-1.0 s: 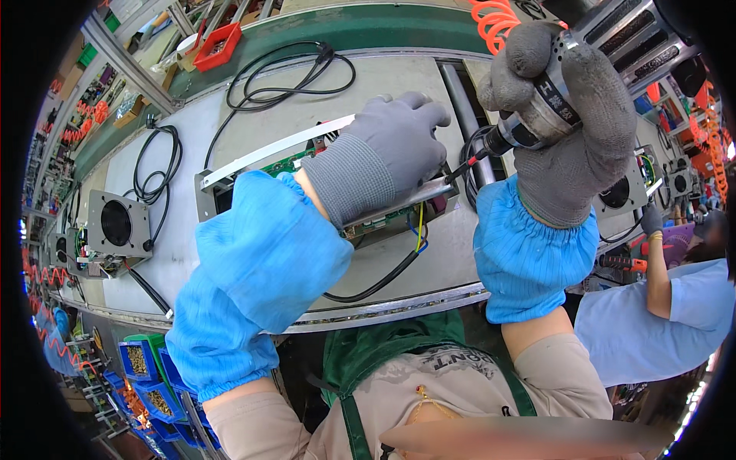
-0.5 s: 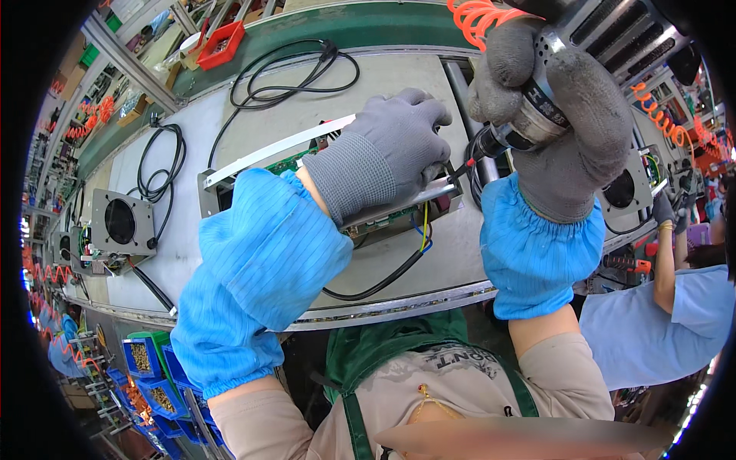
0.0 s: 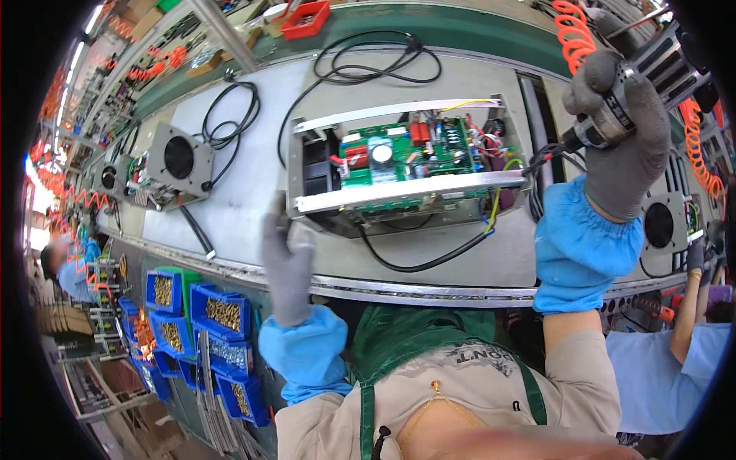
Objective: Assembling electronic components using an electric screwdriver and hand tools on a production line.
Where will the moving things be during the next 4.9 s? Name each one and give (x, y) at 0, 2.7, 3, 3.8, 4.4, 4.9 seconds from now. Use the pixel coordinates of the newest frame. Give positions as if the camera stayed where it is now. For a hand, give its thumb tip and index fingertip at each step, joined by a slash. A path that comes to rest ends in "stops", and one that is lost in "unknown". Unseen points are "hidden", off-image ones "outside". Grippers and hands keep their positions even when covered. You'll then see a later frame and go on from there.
silver pneumatic screwdriver: (619, 107) (594, 290) (613, 297) (643, 317) (654, 270) (667, 177)
welder chassis with two top rails: (403, 164) (403, 164) (403, 164) (403, 164) (395, 168) (387, 193)
left hand: (304, 236)/(287, 197) (355, 246)/(339, 222) (406, 241)/(362, 185) (429, 261)/(405, 211) (446, 286)/(436, 264) (381, 329)/(391, 303)

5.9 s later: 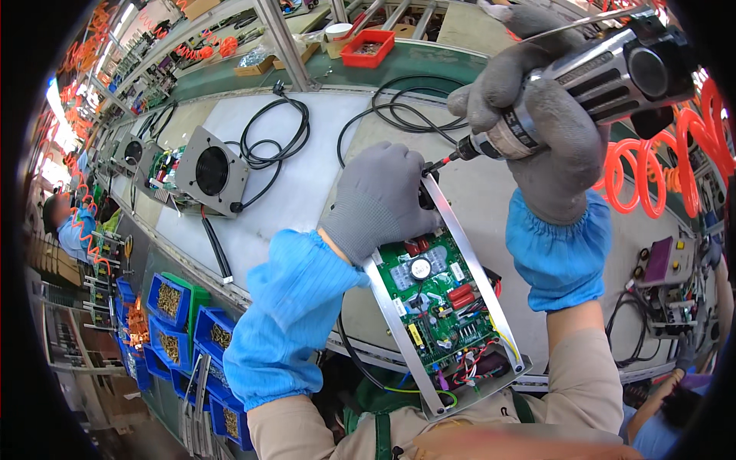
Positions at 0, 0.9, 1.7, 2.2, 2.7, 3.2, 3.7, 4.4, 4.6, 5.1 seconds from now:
silver pneumatic screwdriver: (554, 103) (415, 83) (430, 79) (474, 61) (473, 99) (451, 261) (431, 271) (432, 294) (324, 303) (329, 103)
welder chassis with two top rails: (439, 293) (443, 287) (451, 289) (433, 284) (433, 284) (433, 284) (433, 284) (433, 284) (433, 284) (420, 287)
left hand: (432, 212)/(407, 181) (432, 209)/(411, 181) (429, 215)/(410, 173) (316, 363)/(308, 354) (285, 359)/(281, 354) (342, 300)/(327, 253) (349, 287)/(324, 247) (343, 279)/(314, 249) (325, 270)/(292, 238) (375, 231)/(338, 174)
right hand: (535, 83)/(498, 11) (340, 58)/(352, 52) (395, 7)/(392, 7) (444, 35)/(435, 5) unknown

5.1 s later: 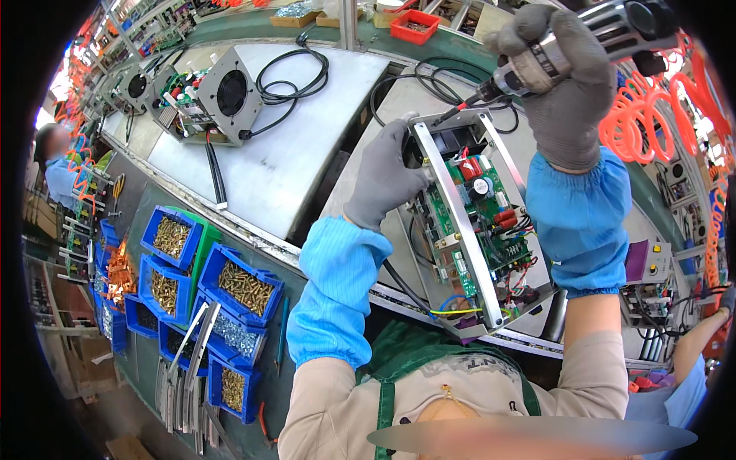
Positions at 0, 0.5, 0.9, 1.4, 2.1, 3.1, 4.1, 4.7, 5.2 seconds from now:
silver pneumatic screwdriver: (552, 58) (498, 44) (457, 29) (452, 35) (708, 218) (574, 304) (534, 307) (579, 322) (570, 324)
welder chassis with two top rails: (477, 221) (483, 224) (484, 223) (482, 221) (471, 222) (578, 235) stops
black power cord: (443, 83) (443, 83) (443, 83) (443, 83) (443, 83) (443, 83) (480, 92) (485, 95) (563, 156)
left hand: (441, 170)/(413, 116) (449, 167)/(425, 124) (445, 168)/(425, 126) (443, 171)/(421, 123) (456, 338)/(444, 316) (342, 231)/(333, 224) (421, 162)/(416, 145) (464, 115)/(461, 106) (515, 160)/(525, 150)
right hand: (586, 11)/outside outside outside outside unknown

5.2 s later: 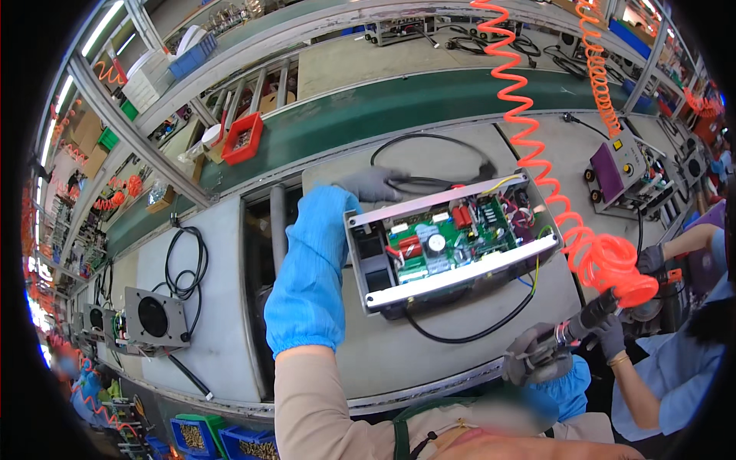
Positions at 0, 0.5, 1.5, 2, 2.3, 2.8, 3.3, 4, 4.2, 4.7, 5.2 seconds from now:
silver pneumatic screwdriver: (554, 343) (480, 360) (443, 422) (478, 361) (480, 353) (491, 362) (501, 407) (617, 371) (621, 352) (616, 347) (571, 388)
open welder chassis without rails: (145, 321) (145, 321) (180, 322) (205, 325) stops
black power cord: (428, 164) (381, 250) stops
left hand: (397, 198)/(402, 175) (235, 294)/(228, 284) (216, 327)/(205, 320) (249, 413)/(231, 386) outside outside outside (597, 264)/(591, 259) (602, 254)/(597, 247) (586, 261)/(579, 232) (534, 409)/(537, 380)
right hand: (536, 385)/(514, 350) (472, 387)/(460, 357) (443, 422)/(428, 393) (476, 381)/(468, 356) (484, 374)/(476, 351) (493, 384)/(486, 362) (491, 414)/(481, 388) (577, 397)/(568, 366) (581, 382)/(571, 352) (577, 376)/(565, 348) (533, 409)/(526, 387)

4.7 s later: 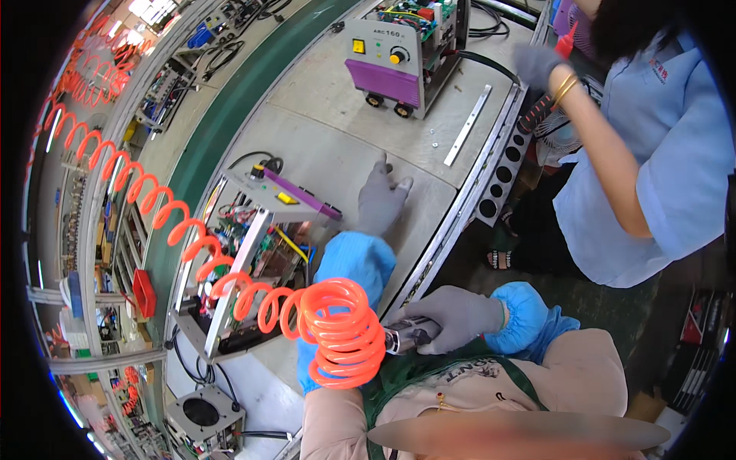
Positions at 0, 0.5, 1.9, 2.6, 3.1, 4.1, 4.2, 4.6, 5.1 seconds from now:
silver pneumatic screwdriver: (411, 336) outside (141, 450) (211, 404) (227, 392) outside stops
open welder chassis without rails: (205, 423) (205, 423) (203, 422) (222, 430) (235, 405) (228, 418) (228, 418) (227, 428) (230, 424)
white wire with connector: hidden hidden (255, 434) (255, 434) (255, 434) (252, 414) (259, 420) (233, 442) hidden
left hand: (410, 183)/(384, 158) (396, 395)/(386, 364) (227, 402)/(226, 400) (263, 405)/(258, 401) (246, 445)/(242, 445) (261, 423)/(261, 417) (261, 429)/(261, 424) (259, 454)/(252, 449) (250, 444)/(241, 438)
right hand: (425, 349)/(395, 323) (358, 411)/(334, 395) (135, 453)/(114, 421) (238, 351)/(230, 327) (264, 341)/(236, 316) (265, 439)/(258, 436) (261, 443)/(255, 440) (229, 457)/(225, 453) (216, 447)/(209, 441)

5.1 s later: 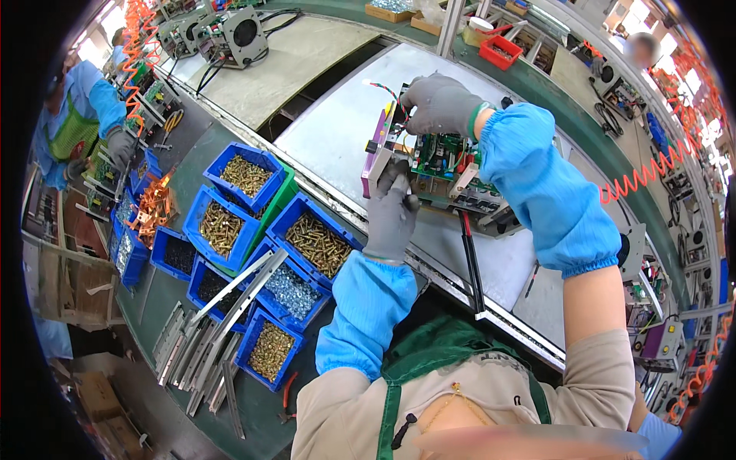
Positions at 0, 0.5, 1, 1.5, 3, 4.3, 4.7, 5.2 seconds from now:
left hand: (403, 180)/(405, 165) (405, 144)/(404, 133) (397, 139)/(406, 128) (403, 153)/(408, 141) (407, 148)/(415, 143) (408, 169)/(415, 154) (413, 169)/(421, 155) (416, 172)/(423, 155)
right hand: (416, 124)/(408, 108) (415, 110)/(407, 98) (424, 127)/(420, 119) (421, 116)/(417, 110) (419, 142)/(407, 138) (433, 150)/(427, 146) (435, 153)/(430, 150) (435, 141)/(434, 139)

